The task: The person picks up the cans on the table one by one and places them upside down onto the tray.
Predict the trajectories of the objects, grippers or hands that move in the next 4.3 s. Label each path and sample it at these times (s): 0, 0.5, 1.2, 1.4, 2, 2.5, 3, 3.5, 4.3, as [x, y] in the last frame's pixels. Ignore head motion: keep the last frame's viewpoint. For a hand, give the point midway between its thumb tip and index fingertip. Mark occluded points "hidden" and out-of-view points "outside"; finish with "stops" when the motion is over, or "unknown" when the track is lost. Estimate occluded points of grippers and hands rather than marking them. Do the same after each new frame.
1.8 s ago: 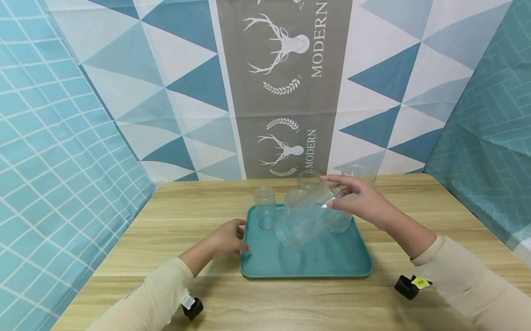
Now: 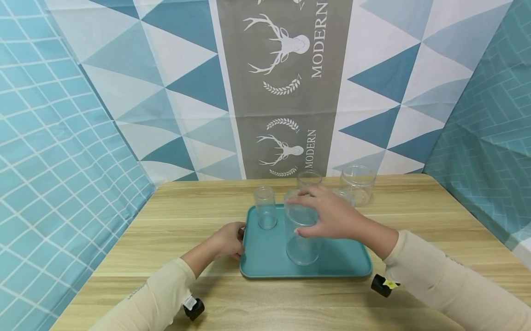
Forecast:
left hand: [240, 241] [240, 241] [243, 231] [247, 223] [270, 211] [303, 209] [330, 214] [354, 221] [385, 223]
right hand: [286, 218] [288, 216] [303, 200] [314, 198] [341, 192] [361, 190] [369, 191] [367, 191] [363, 179]

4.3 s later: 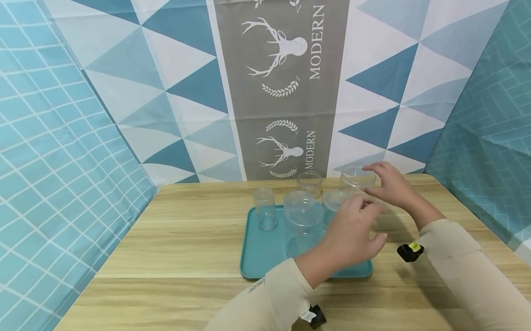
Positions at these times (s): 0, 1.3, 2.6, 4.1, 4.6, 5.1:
wide clear plastic can: [358, 184] [355, 184] [378, 181] [394, 187] [389, 193] [391, 196]
left hand: [383, 223] [374, 192] [359, 185] stops
right hand: [362, 179] [353, 172] [376, 167] [402, 177] [399, 182] [410, 173]

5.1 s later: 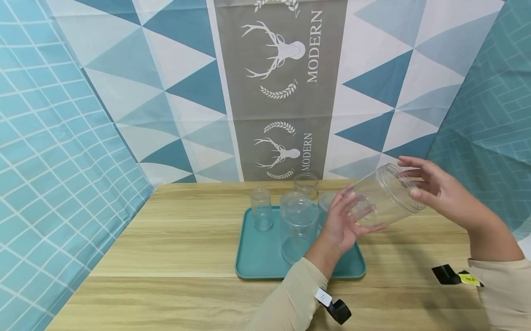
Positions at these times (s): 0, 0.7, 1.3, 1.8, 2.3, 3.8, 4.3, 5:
wide clear plastic can: [384, 196] [391, 195] [393, 196] [392, 197] [381, 193] [305, 191] [277, 191] [248, 198]
left hand: [354, 189] [359, 185] [362, 181] [361, 180] [351, 175] [278, 176] [250, 178] [224, 185]
right hand: [403, 175] [411, 177] [391, 192] [375, 204] [368, 212] [349, 233] stops

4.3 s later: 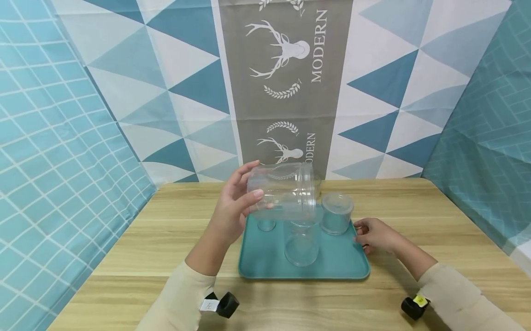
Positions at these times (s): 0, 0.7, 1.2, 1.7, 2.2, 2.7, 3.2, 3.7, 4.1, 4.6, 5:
wide clear plastic can: [282, 191] [253, 198] [249, 207] [250, 217] [259, 232] [262, 241] stops
left hand: [255, 178] [229, 185] [228, 194] [242, 206] [257, 220] [269, 233] [273, 234] [273, 234] [271, 231] [260, 209] [263, 193]
right hand: [352, 236] [354, 237] [353, 238] [353, 237] [353, 238] [353, 238] [354, 237] [353, 238] [355, 233] [360, 195] [342, 187]

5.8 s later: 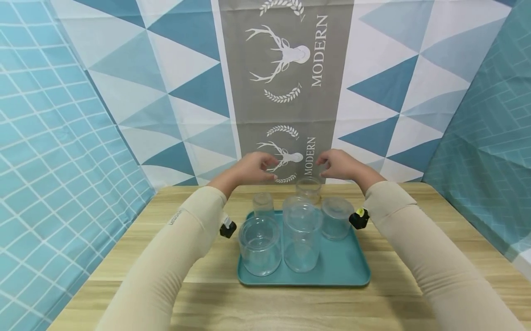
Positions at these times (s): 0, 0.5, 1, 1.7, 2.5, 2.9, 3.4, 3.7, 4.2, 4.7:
medium clear plastic can: [309, 193] [309, 193] [309, 193] [307, 189] [304, 189] [306, 189] [308, 187] [308, 184] [307, 179] [306, 175]
left hand: [273, 171] [283, 171] [291, 175] [292, 175] [291, 175] [292, 174] [294, 165] [290, 156] [283, 154] [283, 161]
right hand: [315, 170] [305, 170] [301, 181] [301, 186] [296, 188] [299, 188] [301, 187] [302, 182] [304, 176] [304, 173]

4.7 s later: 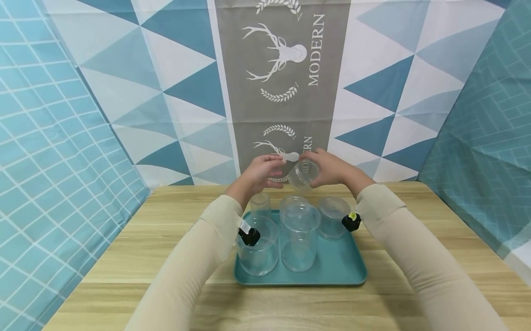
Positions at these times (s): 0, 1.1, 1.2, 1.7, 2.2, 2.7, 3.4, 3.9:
medium clear plastic can: [304, 175] [287, 164] [287, 164] [285, 166] [282, 166] [291, 172] [309, 185] [334, 194]
left hand: [280, 160] [268, 147] [269, 147] [270, 153] [266, 154] [273, 158] [295, 168] [326, 178]
right hand: [301, 173] [286, 168] [286, 167] [288, 169] [307, 167] [336, 182] [356, 226] [361, 247]

